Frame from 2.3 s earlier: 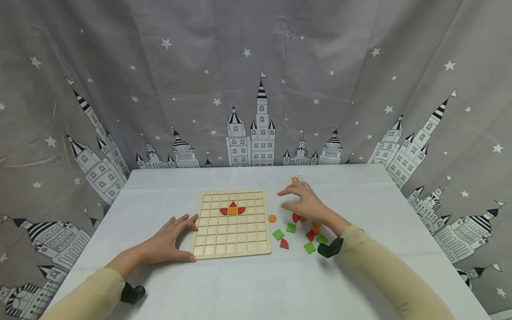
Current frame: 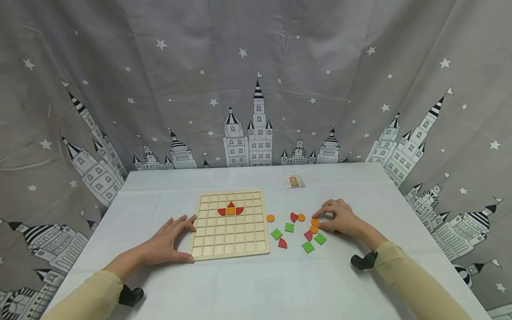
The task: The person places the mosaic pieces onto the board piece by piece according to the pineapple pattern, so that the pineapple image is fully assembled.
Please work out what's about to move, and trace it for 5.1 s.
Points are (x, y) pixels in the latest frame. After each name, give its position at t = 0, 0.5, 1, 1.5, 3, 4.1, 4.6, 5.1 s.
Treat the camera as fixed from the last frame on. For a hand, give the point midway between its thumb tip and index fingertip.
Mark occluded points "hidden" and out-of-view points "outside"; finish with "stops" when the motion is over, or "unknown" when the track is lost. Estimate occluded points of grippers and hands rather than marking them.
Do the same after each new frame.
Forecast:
orange round mosaic piece: (315, 222) (315, 222) (313, 220) (287, 209) (230, 220) stops
right hand: (307, 222) (305, 222) (303, 221) (278, 210) (221, 219) (241, 211) (274, 209) (309, 216)

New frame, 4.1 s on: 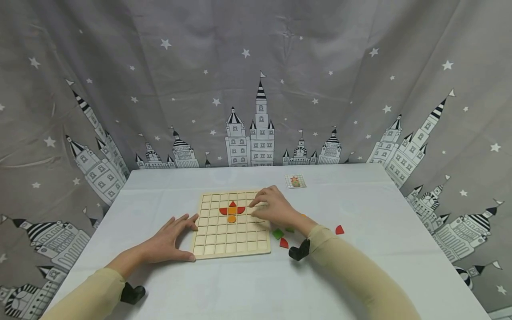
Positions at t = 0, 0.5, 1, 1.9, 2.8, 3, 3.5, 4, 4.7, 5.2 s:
red quarter-circle mosaic piece: (339, 230) (339, 230) (339, 230) (339, 230) (334, 227) (334, 227) (333, 228) (323, 222) (270, 212) (248, 215)
right hand: (242, 210) (276, 209) (311, 216) (329, 230) (322, 228) (322, 228) (321, 228) (311, 224) (258, 214) (235, 216)

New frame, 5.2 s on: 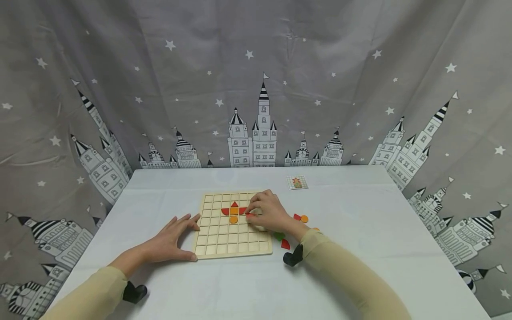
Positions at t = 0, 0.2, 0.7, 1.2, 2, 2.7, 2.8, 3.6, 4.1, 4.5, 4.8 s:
right hand: (237, 216) (234, 217) (231, 217) (231, 218) (231, 218) (246, 210) (252, 210) (290, 213) (288, 219) (283, 217) (283, 217)

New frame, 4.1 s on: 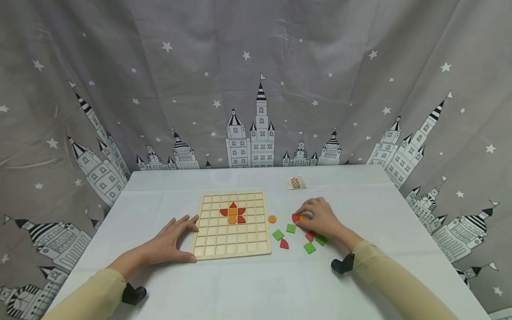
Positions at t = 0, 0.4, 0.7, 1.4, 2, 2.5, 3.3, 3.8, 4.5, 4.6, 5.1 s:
red quarter-circle mosaic piece: (295, 218) (292, 217) (291, 217) (291, 217) (291, 218) (291, 219) (269, 215) (237, 219) (224, 220) stops
right hand: (286, 219) (281, 217) (281, 217) (284, 217) (283, 217) (283, 217) (262, 214) (231, 218) (217, 220) stops

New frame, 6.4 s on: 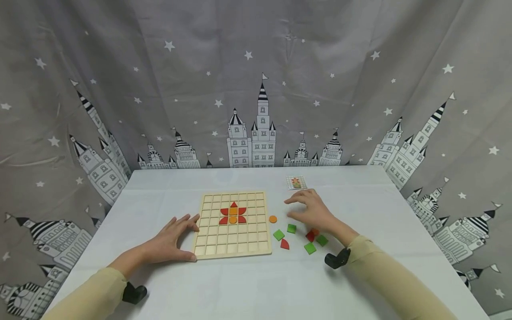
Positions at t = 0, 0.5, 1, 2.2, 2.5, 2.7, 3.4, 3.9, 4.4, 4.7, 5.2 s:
green square mosaic piece: (322, 240) (322, 240) (322, 240) (322, 242) (322, 242) (321, 242) (292, 222) (250, 224) (236, 226) stops
right hand: (277, 209) (298, 219) (315, 237) (315, 241) (316, 242) (315, 242) (285, 222) (244, 224) (230, 226) (227, 227) (226, 227)

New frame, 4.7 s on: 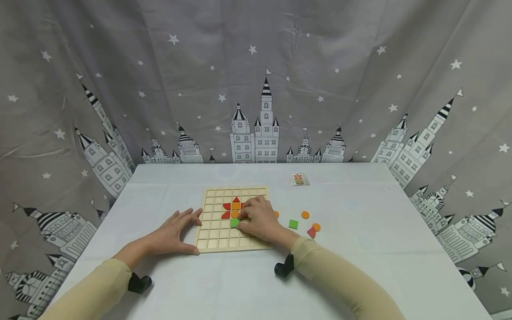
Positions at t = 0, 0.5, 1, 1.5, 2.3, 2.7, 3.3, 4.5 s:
orange round mosaic piece: (306, 214) (306, 214) (306, 214) (306, 215) (306, 215) (305, 214) (306, 216) (266, 215)
right hand: (229, 222) (228, 222) (241, 218) (283, 208) (297, 215) (296, 215) (296, 215) (257, 215)

